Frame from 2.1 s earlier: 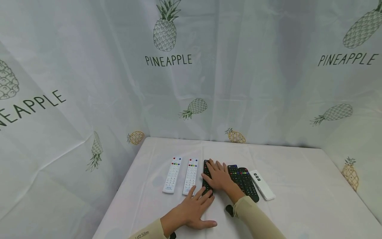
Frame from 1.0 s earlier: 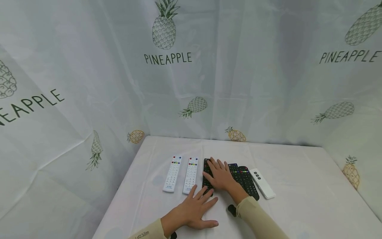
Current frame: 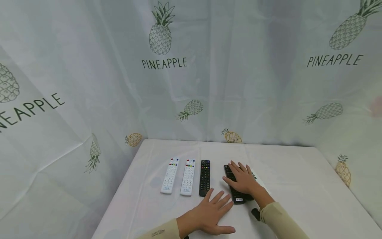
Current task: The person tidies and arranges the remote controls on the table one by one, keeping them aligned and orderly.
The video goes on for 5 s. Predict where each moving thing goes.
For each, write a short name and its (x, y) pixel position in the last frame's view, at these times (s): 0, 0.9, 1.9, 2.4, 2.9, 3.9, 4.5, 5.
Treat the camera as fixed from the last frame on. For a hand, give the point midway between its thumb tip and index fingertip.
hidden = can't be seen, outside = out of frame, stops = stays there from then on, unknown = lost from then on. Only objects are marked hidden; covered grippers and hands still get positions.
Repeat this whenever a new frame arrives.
black remote with white label: (234, 184) (234, 184) (233, 183) (229, 182) (227, 182) (225, 182) stops
left hand: (236, 219) (247, 218) unknown
right hand: (228, 173) (228, 175) (229, 175) (226, 173) (223, 173) (220, 172) (220, 171) unknown

